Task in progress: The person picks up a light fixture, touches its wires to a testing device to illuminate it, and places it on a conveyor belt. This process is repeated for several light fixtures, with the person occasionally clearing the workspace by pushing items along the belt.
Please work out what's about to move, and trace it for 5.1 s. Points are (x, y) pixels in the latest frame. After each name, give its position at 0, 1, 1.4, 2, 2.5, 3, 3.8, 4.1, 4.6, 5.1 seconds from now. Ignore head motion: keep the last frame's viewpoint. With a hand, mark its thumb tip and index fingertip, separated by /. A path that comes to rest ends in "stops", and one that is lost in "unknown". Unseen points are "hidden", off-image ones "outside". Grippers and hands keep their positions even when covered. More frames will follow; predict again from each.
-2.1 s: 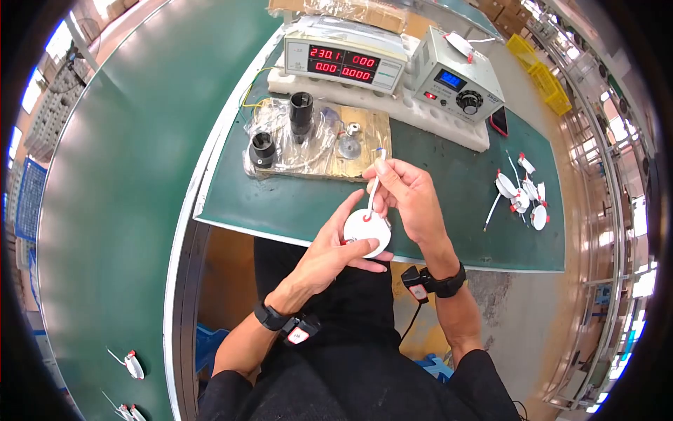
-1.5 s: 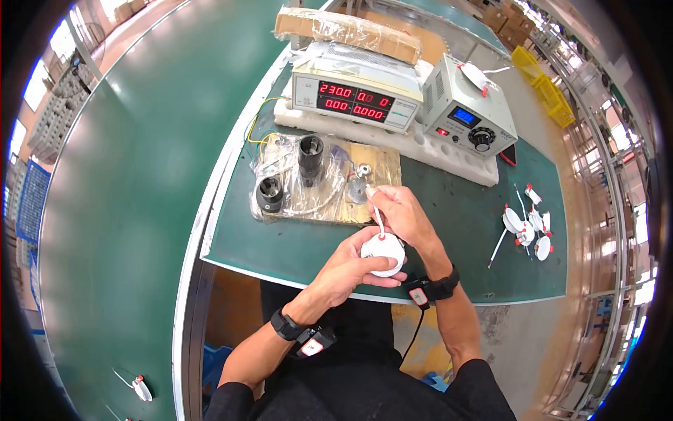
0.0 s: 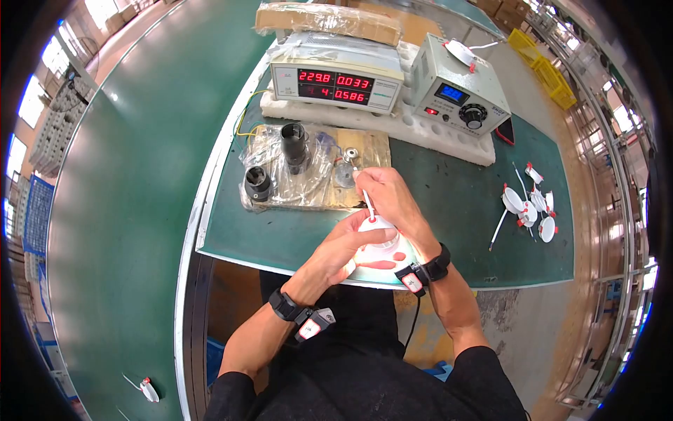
white round downlight with red clips: (377, 235) (379, 234) (150, 335) hidden hidden hidden hidden hidden hidden hidden
white round downlight with red clips: (512, 200) (512, 200) (512, 200) (513, 210) (453, 336) (422, 330) (419, 318) (409, 311) (393, 305) (375, 253)
left hand: (393, 236)/(394, 221) (376, 218)/(385, 216) (143, 323)/(141, 321) (233, 288)/(226, 265) (455, 296)/(458, 296) (394, 266)/(410, 261) (392, 269)/(385, 237) (382, 260)/(386, 245) (368, 240)/(370, 215) (382, 264)/(383, 236)
right hand: (358, 175)/(367, 196) (354, 176)/(357, 195) (511, 234)/(505, 215) (495, 228)/(493, 219) (454, 309)/(448, 302) (416, 306)/(402, 301) (401, 287)/(395, 289) (393, 280)/(391, 282) (370, 266)/(366, 271) (354, 187)/(354, 208)

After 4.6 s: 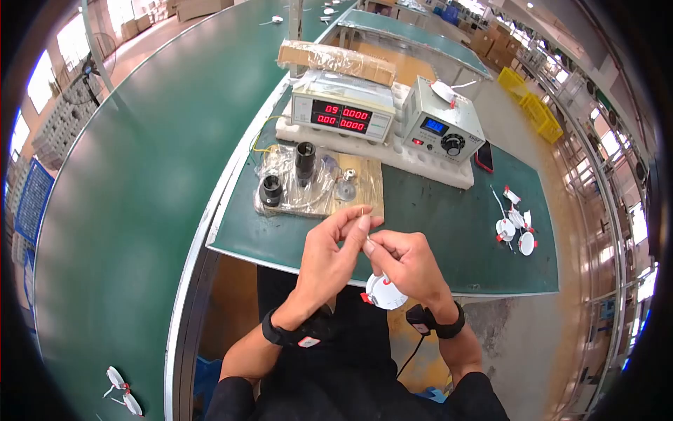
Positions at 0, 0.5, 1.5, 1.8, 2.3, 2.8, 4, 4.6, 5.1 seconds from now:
white round downlight with red clips: (386, 290) (366, 253) (369, 238) (369, 238) (370, 238) (369, 239) (369, 240) (369, 240) (273, 255)
left hand: (366, 223)/(367, 210) (376, 256)/(375, 237) (379, 236)/(384, 227) (380, 236)/(384, 228) (380, 236)/(384, 228) (381, 237)/(384, 229) (380, 238)/(383, 229) (379, 233)/(384, 230) (270, 241)/(273, 239)
right hand: (368, 245)/(363, 253) (353, 197)/(352, 215) (355, 191)/(357, 208) (353, 189)/(357, 208) (354, 192)/(357, 208) (354, 193)/(356, 209) (354, 193)/(355, 209) (354, 192)/(356, 209) (409, 201)/(404, 211)

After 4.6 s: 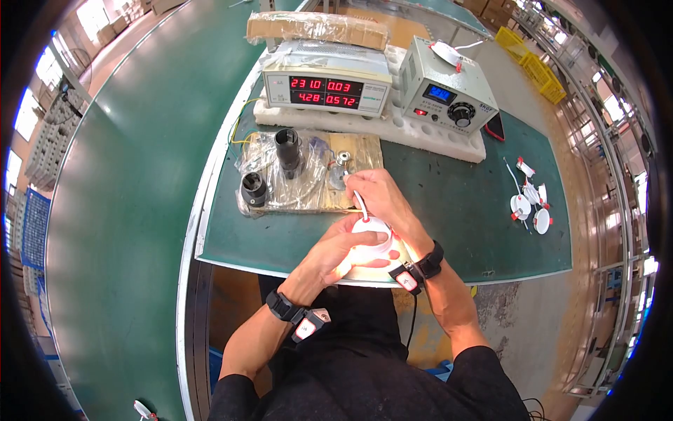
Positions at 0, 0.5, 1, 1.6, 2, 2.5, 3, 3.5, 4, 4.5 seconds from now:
white round downlight with red clips: (371, 237) (259, 269) hidden hidden hidden hidden hidden hidden hidden hidden
white round downlight with red clips: (520, 207) (520, 207) (526, 202) (423, 330) (375, 336) (371, 308) (367, 251) (370, 236) (371, 232) (376, 236)
left hand: (382, 232)/(387, 224) (257, 253)/(261, 248) (131, 346)/(113, 342) (373, 263)/(385, 271) (317, 262)/(346, 267) (339, 247)/(348, 231) (378, 253)/(376, 231) (381, 237)/(384, 218) (384, 234)/(386, 216) (388, 236)/(391, 221)
right hand: (350, 181)/(354, 200) (415, 190)/(409, 200) (513, 193)/(517, 185) (406, 299)/(401, 292) (363, 299)/(354, 296) (354, 247)/(347, 259) (349, 185)/(348, 202) (348, 177)/(353, 196) (351, 179)/(354, 195) (353, 181)/(357, 195)

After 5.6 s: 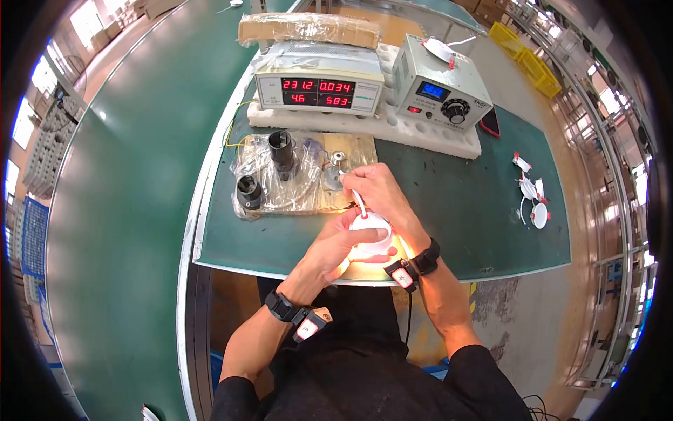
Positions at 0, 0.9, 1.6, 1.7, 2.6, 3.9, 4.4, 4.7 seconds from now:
white round downlight with red clips: (528, 188) (528, 188) (528, 188) (528, 188) hidden (357, 300) (369, 293) (375, 302)
left hand: (383, 232)/(386, 219) (385, 234)/(385, 221) (374, 219)/(382, 218) (369, 216)/(378, 216) unknown

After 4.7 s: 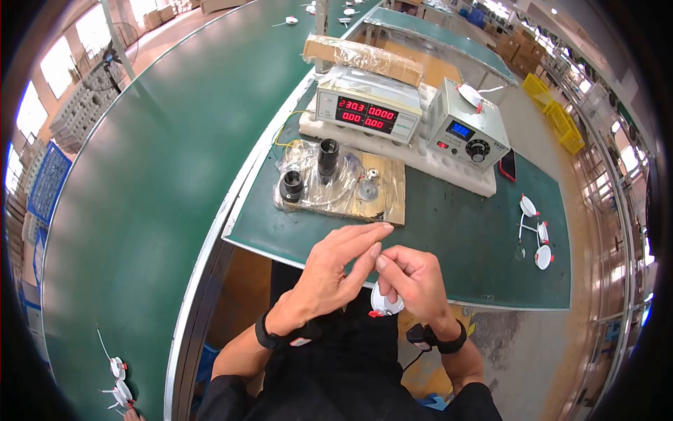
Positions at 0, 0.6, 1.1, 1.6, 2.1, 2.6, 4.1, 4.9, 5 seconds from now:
white round downlight with red clips: (387, 298) (380, 261) (388, 232) (389, 229) (391, 234) stops
left hand: (375, 249)/(386, 230) (393, 270)/(392, 251) (401, 240)/(404, 230) (402, 236)/(403, 227) (404, 236)/(405, 226) (404, 234)/(406, 227) (403, 241)/(406, 230) stops
right hand: (380, 260)/(373, 269) (384, 199)/(377, 215) (375, 189)/(375, 206) stops

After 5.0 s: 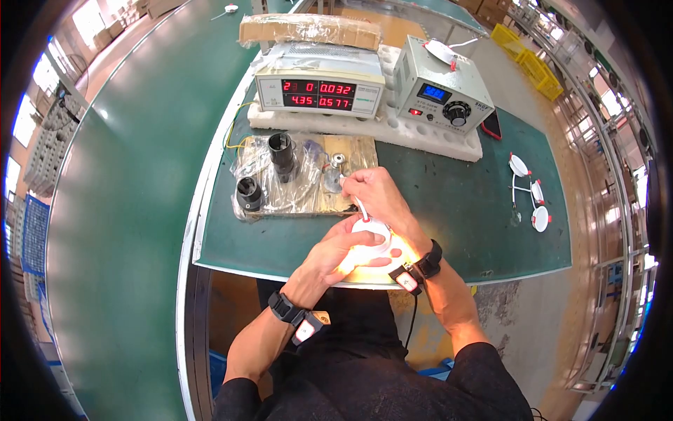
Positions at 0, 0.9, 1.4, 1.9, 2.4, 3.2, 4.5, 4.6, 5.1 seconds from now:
white round downlight with red clips: (370, 237) (370, 238) (371, 240) (318, 274) outside stops
white round downlight with red clips: (518, 165) (518, 165) (518, 165) (518, 165) (468, 186) (371, 222) (390, 285) (391, 283) (380, 272)
left hand: (380, 238)/(384, 224) (380, 233)/(385, 224) (368, 222)/(381, 221) (278, 248)/(292, 244) (144, 391)/(126, 397) (413, 274)/(421, 256) (327, 242)/(351, 259) (325, 245)/(346, 251) (343, 265)/(352, 232)
right hand: (346, 183)/(349, 198) (346, 183)/(348, 198) (345, 183)/(349, 198) (391, 184)/(385, 195) (506, 212)/(506, 205) (445, 283)/(461, 249) (362, 282)/(353, 281) (360, 280)/(352, 280) (360, 234)/(347, 249)

